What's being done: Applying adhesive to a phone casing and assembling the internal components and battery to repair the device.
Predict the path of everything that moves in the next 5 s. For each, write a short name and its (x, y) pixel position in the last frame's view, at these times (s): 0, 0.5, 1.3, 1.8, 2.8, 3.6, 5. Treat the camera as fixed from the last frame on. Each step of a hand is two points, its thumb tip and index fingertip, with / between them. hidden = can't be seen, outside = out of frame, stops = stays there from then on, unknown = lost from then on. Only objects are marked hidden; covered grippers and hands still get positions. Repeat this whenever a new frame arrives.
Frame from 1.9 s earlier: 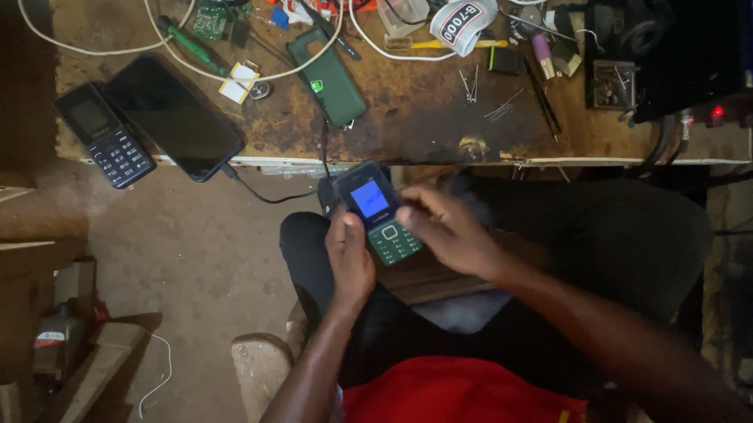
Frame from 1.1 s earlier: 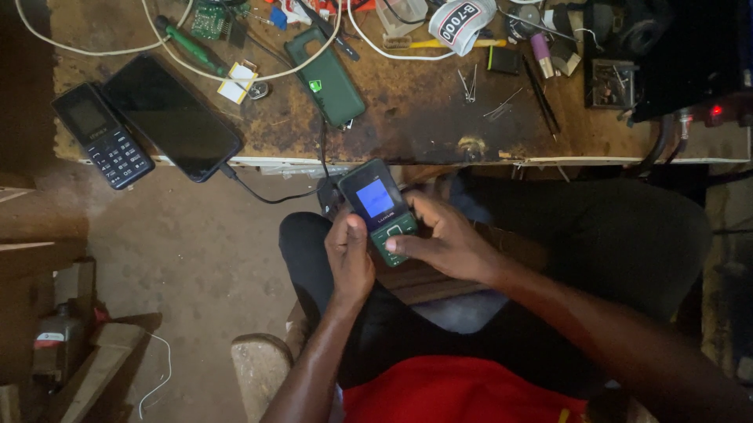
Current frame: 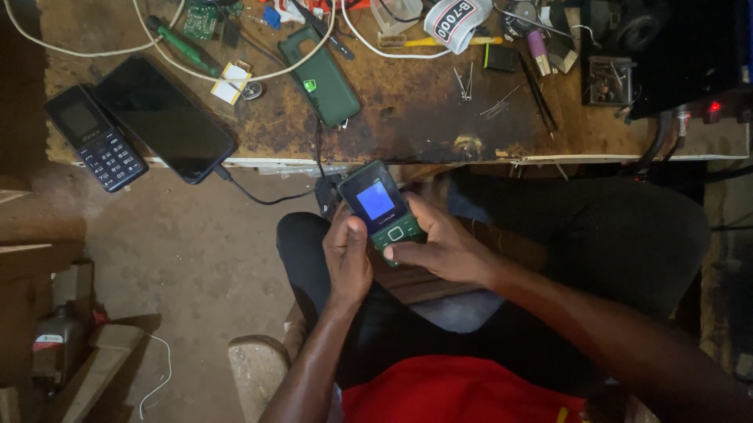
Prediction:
right hand: (381, 252)/(375, 215) (390, 250)/(382, 222) (389, 255)/(377, 216) (390, 249)/(380, 216) (396, 245)/(378, 213) (398, 243)/(376, 211) (397, 253)/(374, 197)

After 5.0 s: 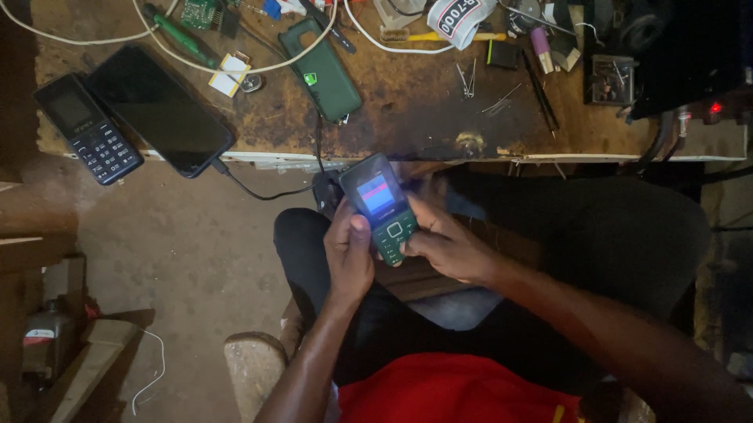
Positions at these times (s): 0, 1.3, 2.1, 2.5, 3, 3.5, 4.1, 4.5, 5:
right hand: (398, 250)/(374, 193) (399, 255)/(381, 199) (404, 249)/(367, 210) (408, 252)/(376, 211) (404, 252)/(372, 211) (398, 244)/(374, 212) (389, 232)/(378, 202) stops

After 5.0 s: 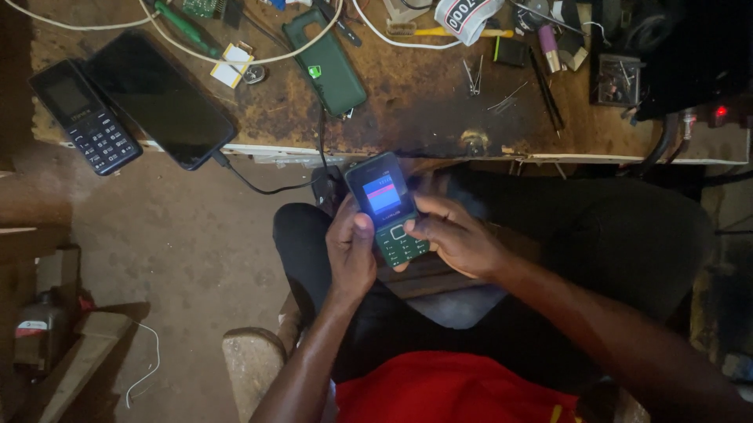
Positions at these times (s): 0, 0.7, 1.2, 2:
right hand: (395, 230)/(385, 198) (409, 247)/(380, 205) (405, 247)/(377, 207) (410, 243)/(381, 221)

